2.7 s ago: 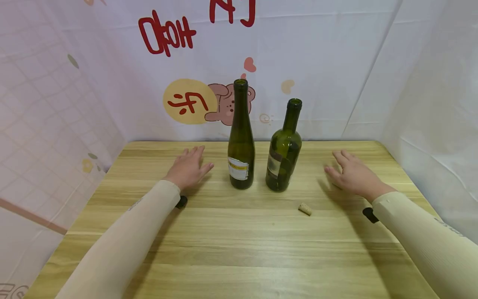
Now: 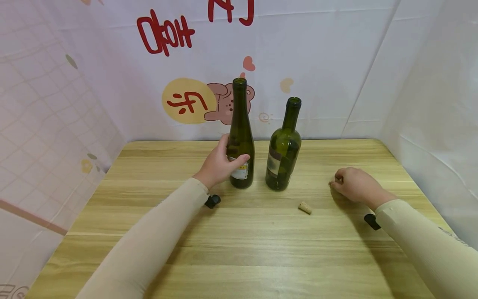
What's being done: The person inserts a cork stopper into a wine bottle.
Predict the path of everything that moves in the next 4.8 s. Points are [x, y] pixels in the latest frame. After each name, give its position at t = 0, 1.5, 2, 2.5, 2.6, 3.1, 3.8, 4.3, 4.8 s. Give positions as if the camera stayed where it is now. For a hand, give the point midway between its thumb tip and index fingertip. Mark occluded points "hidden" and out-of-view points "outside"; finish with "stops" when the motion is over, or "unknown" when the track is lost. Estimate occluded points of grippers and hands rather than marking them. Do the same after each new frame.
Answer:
tan cork stopper: [333, 182] [313, 167] [306, 170] [298, 167] [295, 166] [283, 158] [269, 140] [263, 127] [260, 108]
right hand: [336, 184] [314, 171] [308, 174] [300, 172] [298, 172] [286, 164] [271, 146] [263, 131] [260, 112]

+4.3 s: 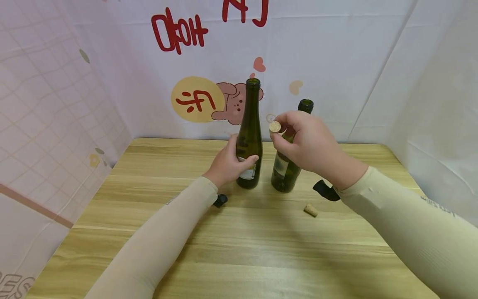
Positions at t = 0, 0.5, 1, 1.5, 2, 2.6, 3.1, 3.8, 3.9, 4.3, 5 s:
tan cork stopper: [275, 128] [272, 109] [270, 91] [267, 80] [267, 73] [260, 70] [256, 71] [254, 72] stops
right hand: [275, 132] [272, 113] [269, 96] [266, 84] [266, 77] [259, 75] [255, 75] [252, 76] [253, 77] stops

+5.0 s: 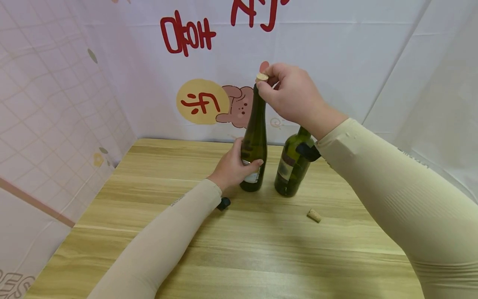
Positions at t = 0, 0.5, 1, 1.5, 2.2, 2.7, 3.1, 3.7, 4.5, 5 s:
tan cork stopper: [314, 216] [314, 216] [314, 216] [314, 216] [314, 216] [314, 216] [314, 216] [314, 216] [314, 216] [315, 206]
right hand: [260, 84] [261, 83] [260, 84] [260, 85] [261, 84] [260, 86] [272, 88] [302, 131] [309, 194] [312, 208]

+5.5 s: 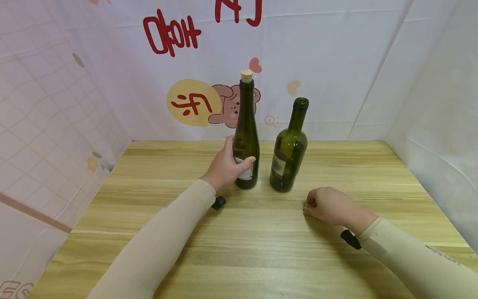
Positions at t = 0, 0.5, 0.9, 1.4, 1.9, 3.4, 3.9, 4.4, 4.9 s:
left hand: [249, 147] [249, 148] [249, 148] [248, 145] [240, 144] [294, 134] [298, 134] stops

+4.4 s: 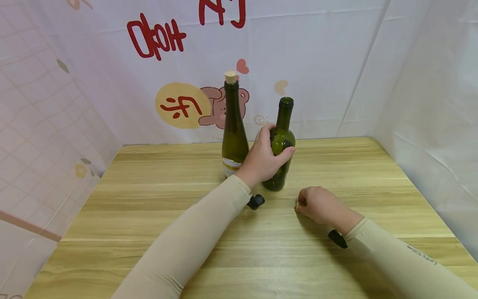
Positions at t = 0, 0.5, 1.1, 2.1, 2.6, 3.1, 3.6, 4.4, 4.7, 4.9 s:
tan cork stopper: [298, 204] [298, 204] [299, 204] [302, 195] [305, 184] [306, 172] [308, 161] [309, 145] [308, 138] [309, 132]
right hand: [301, 209] [302, 210] [302, 209] [303, 199] [307, 187] [309, 175] [309, 165] [310, 149] [310, 141] [310, 135]

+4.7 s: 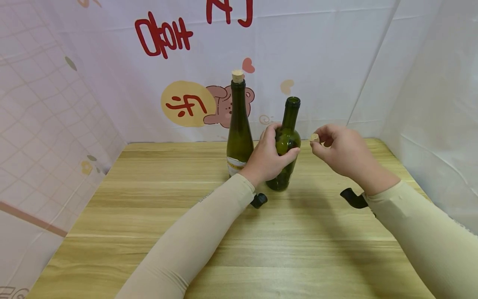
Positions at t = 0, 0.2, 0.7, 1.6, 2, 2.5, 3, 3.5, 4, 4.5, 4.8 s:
tan cork stopper: [314, 139] [315, 132] [316, 116] [312, 97] [307, 92] [303, 90] [301, 88] [297, 88] [294, 90] stops
right hand: [316, 141] [316, 136] [316, 119] [312, 101] [308, 96] [305, 93] [301, 91] [297, 91] stops

